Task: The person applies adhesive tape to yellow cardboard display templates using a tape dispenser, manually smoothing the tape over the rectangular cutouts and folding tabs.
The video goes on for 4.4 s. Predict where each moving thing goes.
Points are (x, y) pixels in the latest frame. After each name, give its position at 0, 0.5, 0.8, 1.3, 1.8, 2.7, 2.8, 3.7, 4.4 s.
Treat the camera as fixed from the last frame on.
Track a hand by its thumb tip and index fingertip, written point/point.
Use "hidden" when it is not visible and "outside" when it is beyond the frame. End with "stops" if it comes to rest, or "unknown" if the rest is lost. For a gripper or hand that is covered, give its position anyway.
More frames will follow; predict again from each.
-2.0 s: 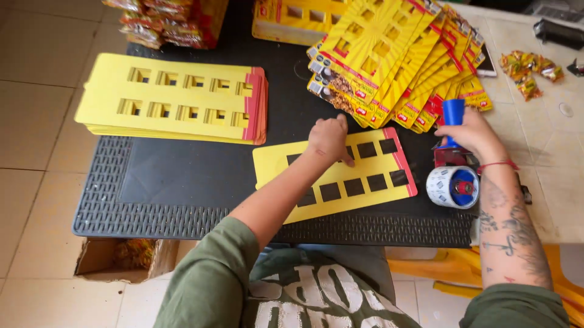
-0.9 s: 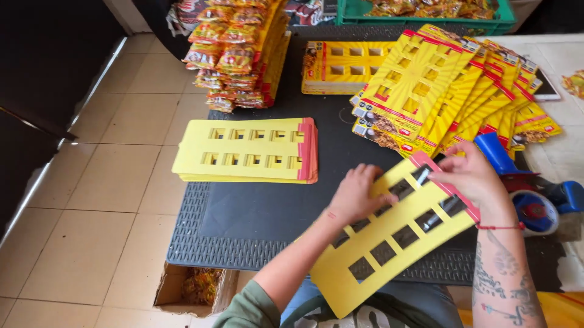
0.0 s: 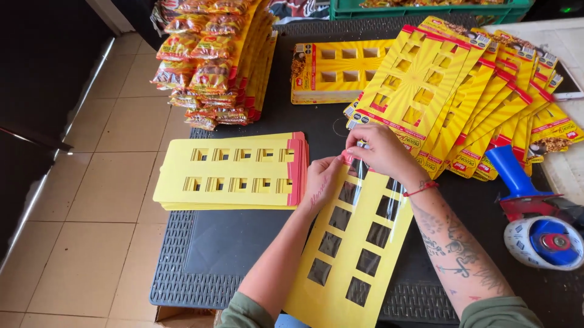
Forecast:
yellow cardboard template with cutouts: (354, 239) (356, 239) (359, 239) (355, 231) (353, 220) (355, 216) (357, 213) (357, 218) (374, 191)
left hand: (342, 153)/(353, 170) (344, 155)/(354, 169) (357, 162)/(358, 170) (336, 153)/(337, 159) (315, 143)/(319, 150) (310, 143)/(312, 145) (310, 144)/(312, 144) (320, 148)/(324, 150) (333, 155)/(321, 131)
right hand: (348, 148)/(344, 150) (352, 136)/(350, 139) (367, 127)/(364, 128) (372, 121)/(365, 116) (376, 123)/(373, 119) (369, 125)/(371, 122) (371, 123)/(373, 122) (360, 136)/(357, 128) (418, 117)/(412, 120)

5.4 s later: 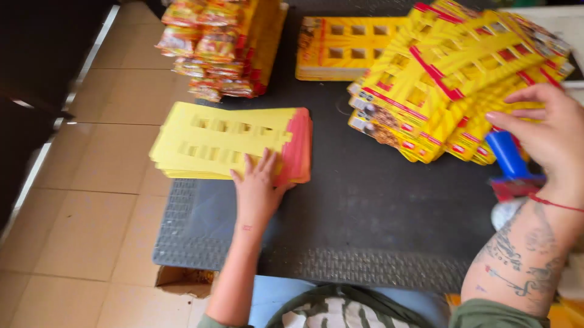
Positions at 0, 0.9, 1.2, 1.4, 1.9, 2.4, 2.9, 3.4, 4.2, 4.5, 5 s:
yellow cardboard template with cutouts: (230, 142) (365, 215) (380, 226) (386, 226) (392, 221) stops
blue and red tape dispenser: (513, 182) (549, 203) (568, 225) outside (504, 252) (553, 223) (583, 251) (539, 217) (550, 236) (557, 242) (543, 227)
left hand: (292, 184)/(277, 154) (418, 315)/(427, 277) (415, 277)/(407, 229) (424, 258)/(415, 215) (403, 229)/(408, 231) (347, 195)/(349, 199) (337, 195)/(340, 194) (338, 185)/(340, 177) (346, 205)/(343, 201) (346, 208)/(340, 196) (336, 190)/(319, 182)
right hand: (487, 116)/(507, 102) (538, 165)/(537, 166) unknown

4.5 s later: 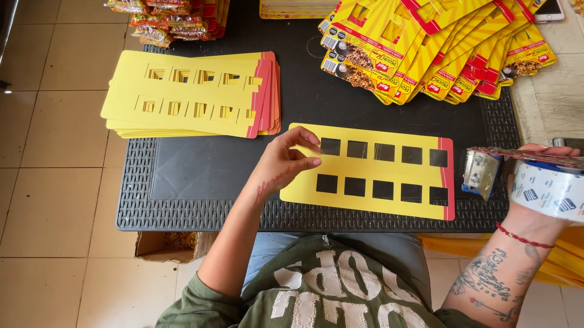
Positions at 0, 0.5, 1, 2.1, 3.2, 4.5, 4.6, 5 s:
yellow cardboard template with cutouts: (370, 171) (370, 171) (369, 172) (367, 171) (372, 170) (362, 160) stops
blue and red tape dispenser: (526, 179) (514, 165) (494, 148) (481, 146) (501, 150) (551, 192) (556, 184) (501, 162)
left hand: (321, 160)/(315, 147) (311, 142)/(292, 133) (308, 140)/(298, 128) (387, 183)/(393, 140) (382, 183)/(385, 139) (306, 172)/(304, 175) (296, 175)/(293, 180) (298, 174)/(298, 178)
right hand: (574, 165)/(575, 154) (579, 158)/(556, 150) (551, 134)/(534, 122) (537, 137)/(534, 139) (542, 124)/(557, 110) outside/(579, 170) outside/(572, 163) (555, 143)/(545, 146)

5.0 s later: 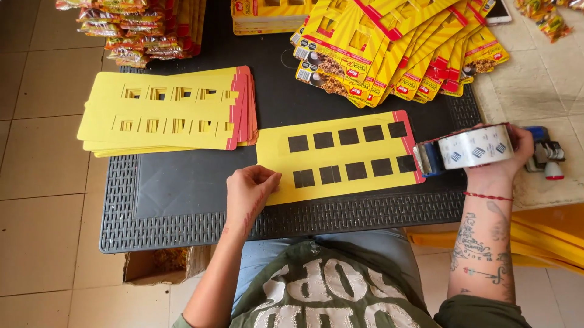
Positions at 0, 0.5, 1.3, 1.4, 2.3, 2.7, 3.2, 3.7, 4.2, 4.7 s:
yellow cardboard template with cutouts: (339, 157) (338, 155) (338, 157) (340, 156) (338, 158) (336, 157) (338, 155) (348, 169) (356, 192) (356, 110)
blue and red tape dispenser: (467, 150) (455, 146) (464, 149) (465, 150) (466, 150) (462, 152) (483, 160) (457, 145) stops
left hand: (279, 176)/(279, 180) (284, 183)/(270, 175) (307, 194)/(293, 147) (305, 191)/(300, 150) (417, 207)/(402, 153) (416, 207)/(403, 152) (366, 148)/(356, 115) (307, 163)/(291, 135) (315, 205)/(300, 209) (303, 164)/(309, 148)
right hand: (512, 129)/(503, 132) (503, 122)/(495, 129) (503, 127)/(500, 130) (507, 128)/(502, 131) (513, 126)/(505, 133) (500, 120)/(501, 106) (464, 130)/(470, 121) (428, 132)/(455, 113) (366, 239)/(361, 244) (398, 164)/(401, 171)

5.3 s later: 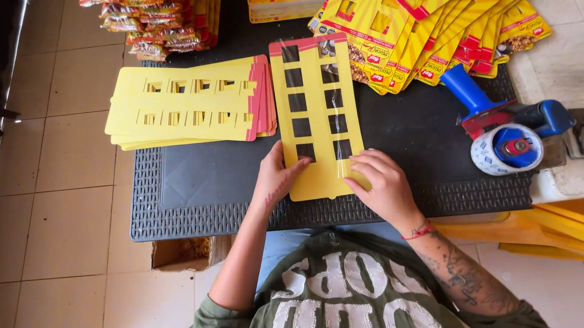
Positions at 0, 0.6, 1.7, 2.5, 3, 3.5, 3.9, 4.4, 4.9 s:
left hand: (312, 159)/(294, 139) (347, 189)/(340, 151) (345, 174)/(333, 135) (343, 173)/(331, 161) (347, 155)/(336, 153) (346, 141)/(337, 138) (343, 143)/(335, 136) (343, 137)/(337, 137) (340, 141)/(337, 143)
right hand: (344, 177)/(350, 169) (350, 171)/(353, 176) (356, 156)/(354, 158) (356, 156)/(352, 156) (346, 133)/(344, 137) (353, 129)/(345, 131) (350, 128)/(345, 128) (348, 129)/(345, 131) (346, 135)/(343, 137)

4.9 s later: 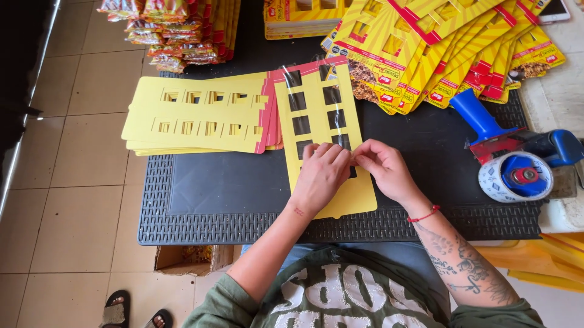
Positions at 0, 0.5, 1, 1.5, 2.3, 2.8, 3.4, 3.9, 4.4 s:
yellow cardboard template with cutouts: (324, 137) (325, 137) (325, 139) (324, 136) (325, 137) (325, 135) (325, 139) (325, 156) (322, 154)
left hand: (348, 160)/(344, 163) (330, 161)/(333, 163) (340, 169)/(337, 173) (337, 173)/(341, 173) (337, 180)/(340, 178) (337, 182)/(344, 181) (336, 202)/(354, 193) (343, 232)/(344, 214) (337, 180)/(337, 155)
right hand: (354, 155)/(351, 156) (358, 156)/(356, 162) (351, 170)/(353, 168) (348, 178)/(354, 179) (350, 179)/(356, 182) (355, 182)/(356, 186) (366, 206)/(364, 198) (349, 197)/(333, 173) outside

